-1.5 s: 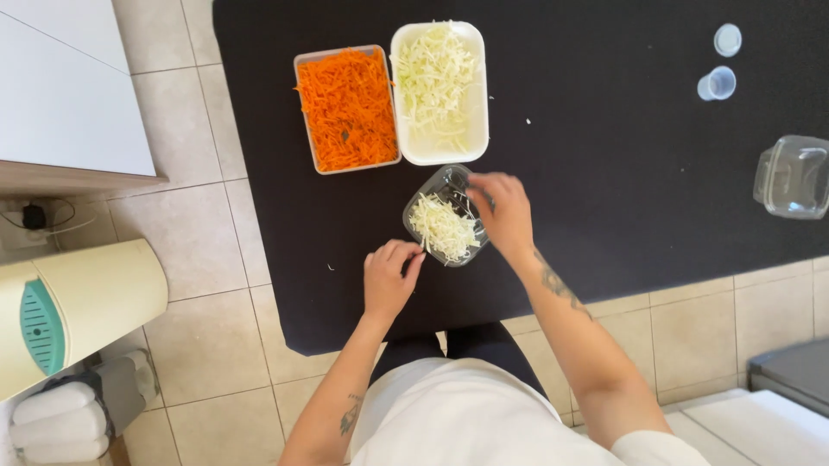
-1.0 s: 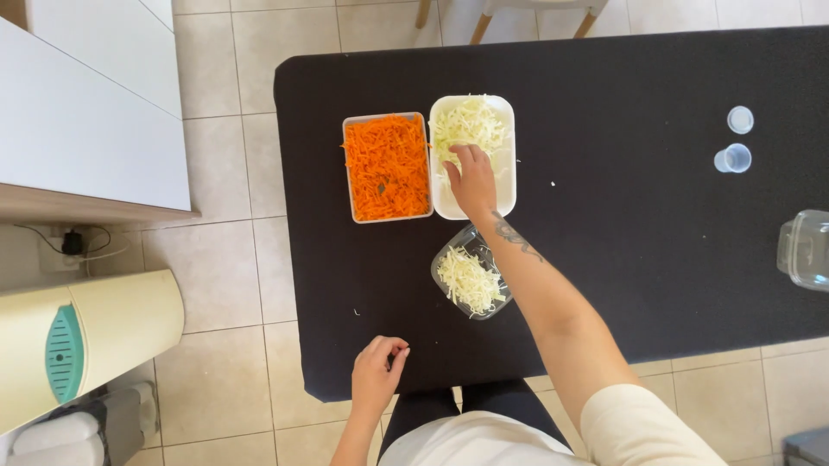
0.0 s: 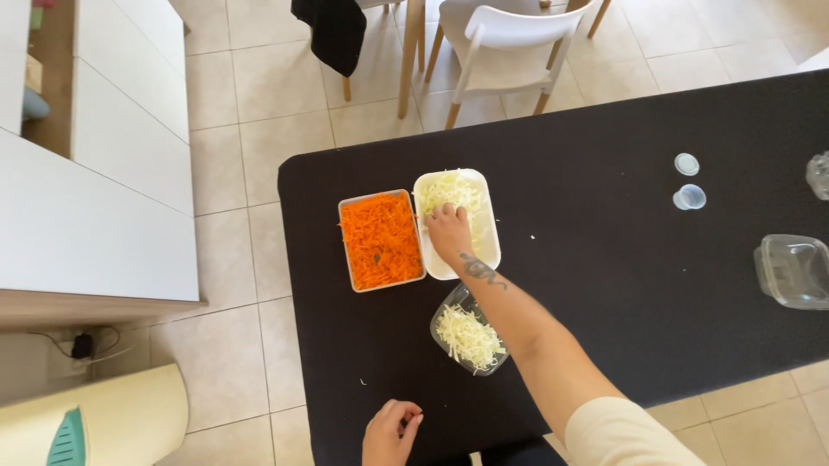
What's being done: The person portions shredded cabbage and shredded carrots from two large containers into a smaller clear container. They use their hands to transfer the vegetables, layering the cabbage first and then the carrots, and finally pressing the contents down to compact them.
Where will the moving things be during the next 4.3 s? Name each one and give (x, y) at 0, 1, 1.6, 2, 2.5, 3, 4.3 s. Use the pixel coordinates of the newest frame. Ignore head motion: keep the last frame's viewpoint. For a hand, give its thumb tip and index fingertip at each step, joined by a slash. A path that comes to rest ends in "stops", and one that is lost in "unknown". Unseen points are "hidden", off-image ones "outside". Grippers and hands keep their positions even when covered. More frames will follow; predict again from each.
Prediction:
handful of shredded cabbage: (446, 210) (472, 205) (513, 213) (518, 322) (459, 327) (471, 331) hidden
left hand: (418, 414)/(419, 413) (427, 415)/(428, 412) (434, 393)/(436, 388) (452, 361)/(450, 354) (462, 345)/(449, 332) (461, 343)/(452, 327) (473, 347)/(480, 338)
right hand: (434, 228)/(431, 225) (470, 206)/(474, 202) (514, 220)/(522, 212) (522, 329)/(518, 310) (468, 342)/(463, 323) (499, 344)/(500, 320) (483, 351)/(481, 344)

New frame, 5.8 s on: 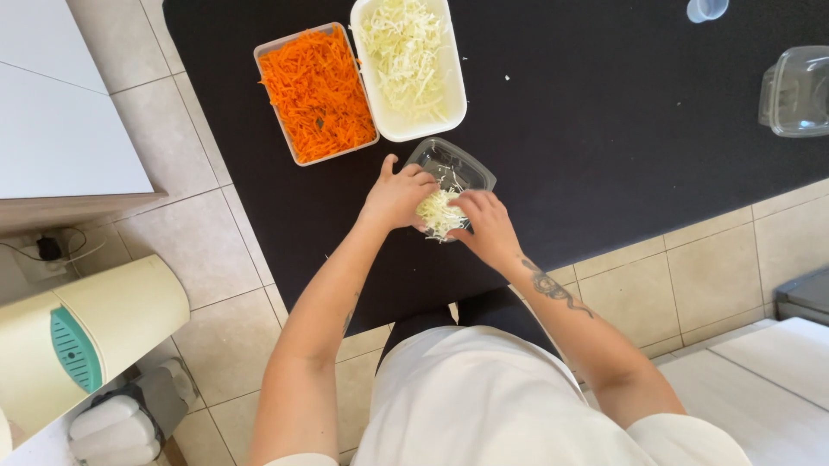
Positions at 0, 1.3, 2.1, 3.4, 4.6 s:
left hand: (424, 233)/(435, 190) (433, 263)/(429, 260) (411, 222)/(407, 219) (381, 271)/(376, 263) (385, 272)/(382, 265)
right hand: (450, 238)/(449, 201) (468, 206)/(468, 200) (472, 221)/(475, 215) (398, 96)/(405, 93) (403, 106)/(403, 101)

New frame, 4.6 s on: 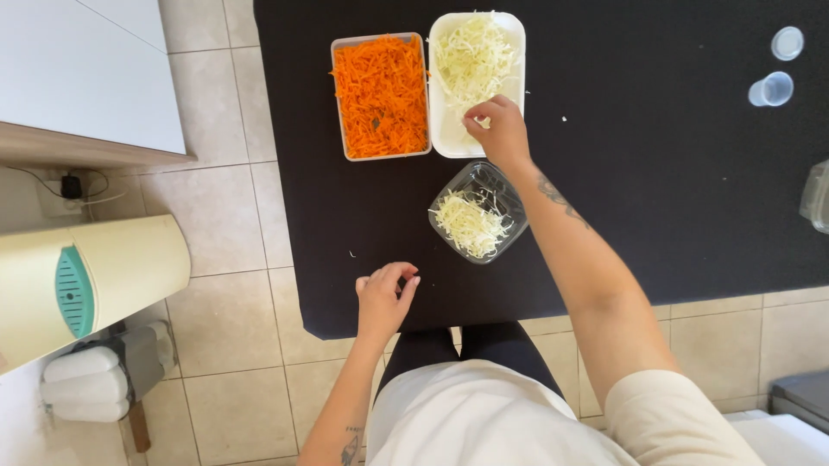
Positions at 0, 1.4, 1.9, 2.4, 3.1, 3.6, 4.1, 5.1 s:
small clear plastic container: (478, 212) (478, 212) (478, 212) (478, 212) (478, 212) (490, 210) (487, 217) (405, 237)
pinch of shredded cabbage: (475, 120) (514, 213) (475, 206) (468, 214) hidden hidden hidden hidden
left hand: (417, 280)/(415, 272) (461, 213)/(455, 197) (465, 216)/(468, 206) (465, 223)/(463, 215) (476, 241)/(480, 234) (474, 221)/(486, 204) (441, 271)/(491, 206) (368, 253)/(366, 254)
right hand: (467, 123)/(468, 118) (517, 207)/(518, 204) (483, 206)/(482, 201) (478, 221)/(476, 213) (503, 233)/(507, 214) (455, 266)/(492, 209) (468, 277)/(495, 215) (450, 234)/(456, 209)

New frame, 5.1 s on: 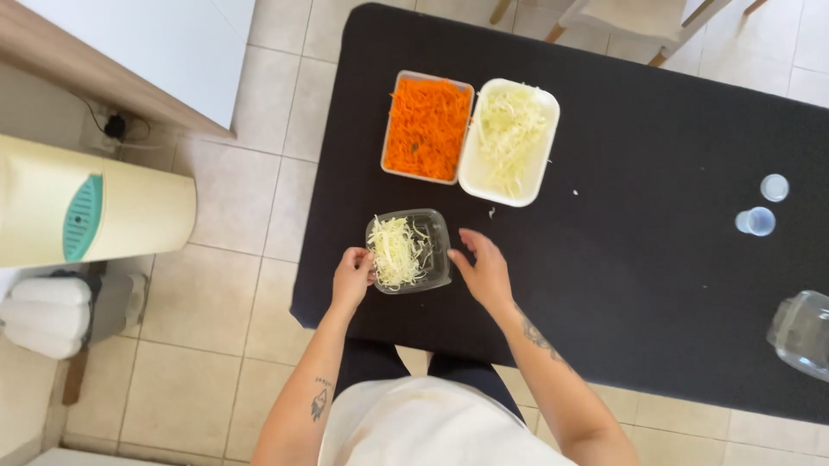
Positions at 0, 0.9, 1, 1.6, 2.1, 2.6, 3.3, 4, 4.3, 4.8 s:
small clear plastic container: (408, 251) (373, 202) (373, 202) (374, 203) (380, 204) (390, 215) (386, 213) (390, 219) stops
handful of shredded carrot: hidden hidden hidden (432, 136) (441, 125) (439, 128) (449, 123) (405, 213) (402, 209) (397, 202)
left hand: (371, 254)/(369, 255) (367, 109)/(373, 78) (377, 105)/(385, 85) (328, 192)/(330, 182) (370, 228)/(359, 187) (355, 253)/(406, 208) (361, 260)/(392, 226) (364, 262)/(394, 232) (360, 267)/(391, 236) (387, 236)/(380, 226)
right hand: (451, 254)/(462, 234) (402, 139)/(414, 90) (407, 142)/(417, 94) (420, 141)/(419, 112) (424, 126)/(427, 103) (420, 128)/(424, 106) (423, 120)/(437, 99) (390, 210)/(395, 181) (393, 209)/(397, 175) (392, 197)/(382, 175)

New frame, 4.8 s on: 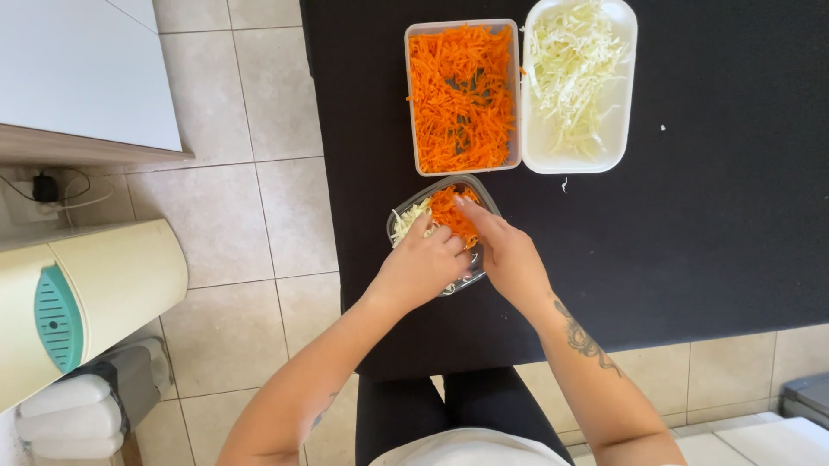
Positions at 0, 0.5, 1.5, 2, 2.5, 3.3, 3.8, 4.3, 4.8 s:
handful of shredded carrot: hidden hidden (445, 93) (497, 119) (460, 222) (476, 223) (463, 227) stops
pinch of shredded carrot: hidden hidden hidden hidden hidden hidden hidden (466, 129) (502, 153)
left hand: (469, 271)/(455, 261) (480, 274)/(464, 271) (427, 268)/(424, 268) (455, 224)/(461, 217) (445, 242)/(456, 205) (464, 223)/(460, 218) (445, 224)/(451, 199) (417, 242)/(423, 229) (448, 262)/(462, 246)
right hand: (473, 228)/(452, 202) (459, 206)/(456, 181) (455, 110)/(441, 79) (494, 143)/(485, 105) (471, 257)/(460, 214) (479, 261)/(469, 247) (488, 194)/(486, 170) (475, 133)/(460, 124) (499, 157)/(487, 144)

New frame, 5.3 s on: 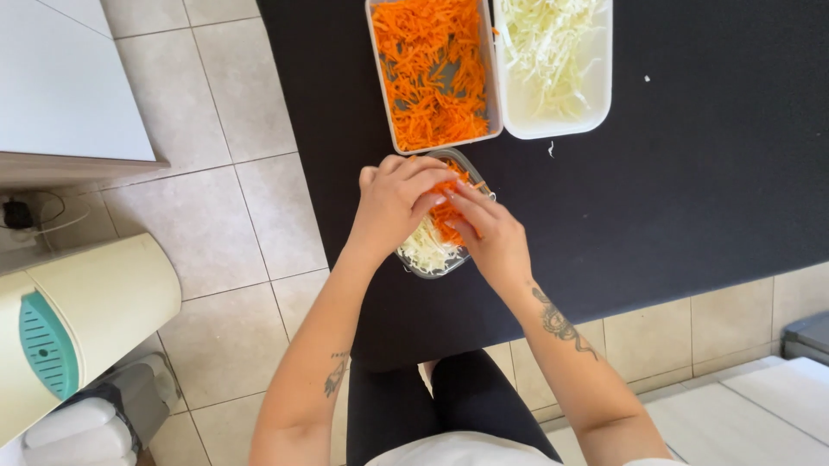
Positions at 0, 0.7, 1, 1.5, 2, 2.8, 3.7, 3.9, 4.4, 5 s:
pinch of shredded carrot: hidden hidden hidden hidden (455, 102) (454, 200) hidden hidden hidden hidden
left hand: (441, 198)/(449, 177) (450, 199)/(450, 194) (460, 200)/(459, 193) (442, 204)/(452, 195) (443, 227)/(450, 211) (444, 207)/(445, 188) (462, 246)/(463, 238) (463, 245)/(462, 235) (449, 219)/(456, 211) (465, 197)/(466, 193)
right hand: (456, 221)/(451, 194) (471, 240)/(455, 231) (485, 239)/(466, 227) (473, 212)/(470, 204) (465, 110)/(449, 104) (469, 224)/(462, 195) (480, 230)/(474, 223) (481, 248)/(475, 234) (479, 229)/(466, 224) (484, 234)/(468, 223)

